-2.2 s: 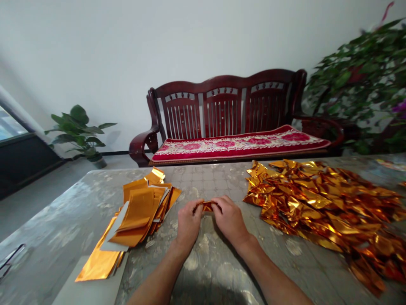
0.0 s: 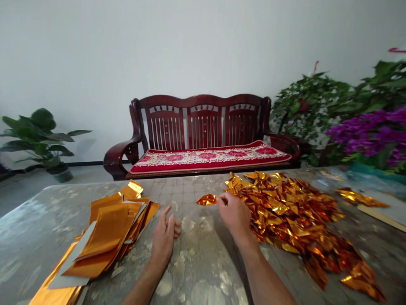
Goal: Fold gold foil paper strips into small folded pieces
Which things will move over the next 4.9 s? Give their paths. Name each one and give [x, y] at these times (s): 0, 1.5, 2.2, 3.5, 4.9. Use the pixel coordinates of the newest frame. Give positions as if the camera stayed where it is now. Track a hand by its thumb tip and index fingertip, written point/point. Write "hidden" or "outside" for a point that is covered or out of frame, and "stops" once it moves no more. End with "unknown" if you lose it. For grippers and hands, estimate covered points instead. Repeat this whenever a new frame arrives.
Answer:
gold foil sheet with white back: [107, 230] [107, 230] [108, 237] [115, 232] [168, 222]
left hand: [175, 214]/[172, 207] [114, 218]/[117, 213] [113, 226]/[116, 230] [110, 241]/[117, 240] [170, 213]/[173, 214]
right hand: [221, 198]/[220, 202] [194, 217]/[193, 223] [192, 223]/[191, 229] [191, 225]/[188, 227] [197, 213]/[194, 202]

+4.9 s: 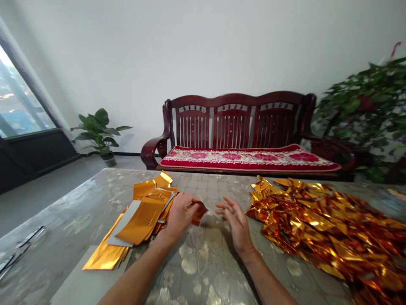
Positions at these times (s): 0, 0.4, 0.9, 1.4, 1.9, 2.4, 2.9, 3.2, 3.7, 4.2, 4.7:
gold foil sheet with white back: [197, 212] [208, 221] [205, 216] [208, 217] [210, 219] stops
left hand: [198, 204]/[200, 206] [197, 218]/[205, 214] [193, 228]/[202, 225] [203, 229]/[204, 233] [201, 229]/[201, 235] [199, 229]/[197, 237] [198, 230]/[194, 236] [199, 229]/[193, 235] [198, 230]/[193, 235] [206, 243]/[212, 237] [203, 247]/[207, 242]
right hand: [224, 209]/[221, 199] [223, 220]/[211, 215] [220, 230]/[210, 222] [218, 226]/[219, 233] [219, 227]/[221, 234] [219, 227]/[222, 234] [220, 228]/[223, 234] [220, 228]/[223, 234] [220, 229]/[223, 234] [220, 228]/[222, 223] [217, 229]/[224, 218]

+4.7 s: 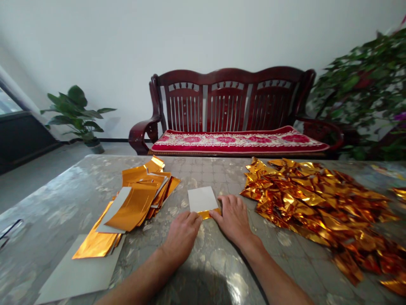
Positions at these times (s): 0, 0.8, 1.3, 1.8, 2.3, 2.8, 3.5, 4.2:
left hand: [199, 227]/[203, 222] [201, 229]/[209, 225] [200, 213]/[208, 202] [201, 212]/[202, 209] [200, 210]/[200, 214] [196, 210]/[197, 213] [201, 217]/[204, 219] [202, 227]/[204, 226]
right hand: [212, 210]/[219, 199] [219, 207]/[222, 205] [211, 213]/[208, 211] [214, 209]/[214, 211] [214, 209]/[215, 215] [214, 208]/[215, 211] [212, 210]/[214, 206] [227, 202]/[226, 204]

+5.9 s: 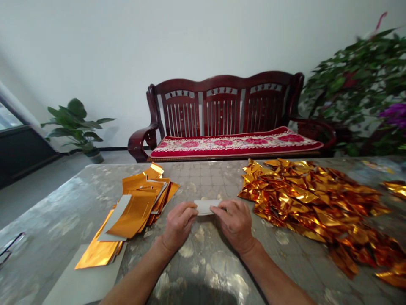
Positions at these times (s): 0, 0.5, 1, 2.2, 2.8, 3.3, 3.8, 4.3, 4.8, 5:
gold foil sheet with white back: [207, 207] [206, 207] [205, 208] [206, 208] [204, 214] [203, 214] [201, 226] [201, 226] [202, 224] [205, 222]
left hand: [195, 213]/[198, 216] [199, 217]/[198, 221] [196, 213]/[193, 218] [194, 229]/[198, 222] [193, 212]/[191, 202] [197, 213]/[197, 212] [199, 211]/[202, 196] [197, 210]/[202, 199] [193, 209]/[199, 204] [200, 226]/[206, 221]
right hand: [217, 209]/[212, 208] [212, 216]/[212, 219] [213, 212]/[215, 215] [219, 210]/[218, 202] [209, 224]/[205, 228] [203, 226]/[201, 230] [213, 210]/[211, 198] [213, 217]/[204, 210] [213, 209]/[211, 209] [215, 207]/[213, 207]

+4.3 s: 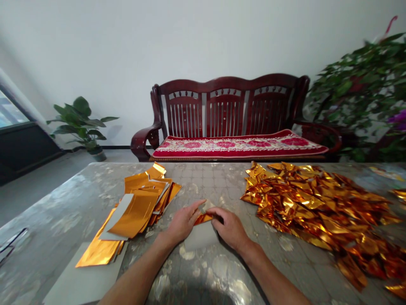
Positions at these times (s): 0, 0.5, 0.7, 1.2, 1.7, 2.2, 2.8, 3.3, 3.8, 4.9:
gold foil sheet with white back: [203, 229] [204, 226] [207, 225] [208, 228] [208, 222] [207, 219] [204, 219] stops
left hand: [199, 212]/[205, 201] [196, 211]/[201, 206] [202, 229]/[208, 224] [203, 229]/[207, 225] [201, 234]/[207, 227] [200, 221]/[203, 228] [194, 220]/[190, 225] [192, 221]/[189, 226] [192, 219]/[187, 225] [192, 216]/[187, 220]
right hand: [215, 219]/[206, 212] [216, 211]/[213, 211] [218, 210]/[215, 210] [222, 238]/[218, 229] [222, 227]/[219, 226] [216, 212]/[216, 218] [218, 216]/[218, 219] stops

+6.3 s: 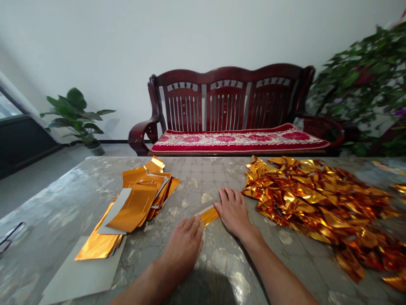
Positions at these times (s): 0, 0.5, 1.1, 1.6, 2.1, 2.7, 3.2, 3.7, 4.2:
gold foil sheet with white back: [207, 215] [205, 211] [203, 210] [203, 209] [203, 209] [201, 206] [201, 207] [198, 210] [199, 210]
left hand: [201, 238]/[205, 223] [195, 230]/[203, 228] [199, 223]/[198, 222] [198, 222]/[198, 220] [199, 218]/[199, 219] [192, 215]/[196, 216] [189, 217]/[194, 219] [185, 219]/[193, 220] [194, 217]/[192, 222]
right hand: [217, 202]/[220, 189] [211, 215]/[211, 214] [203, 219]/[205, 219] [202, 216]/[204, 220] [203, 216]/[206, 217] [205, 209]/[208, 214] [202, 212]/[206, 216] stops

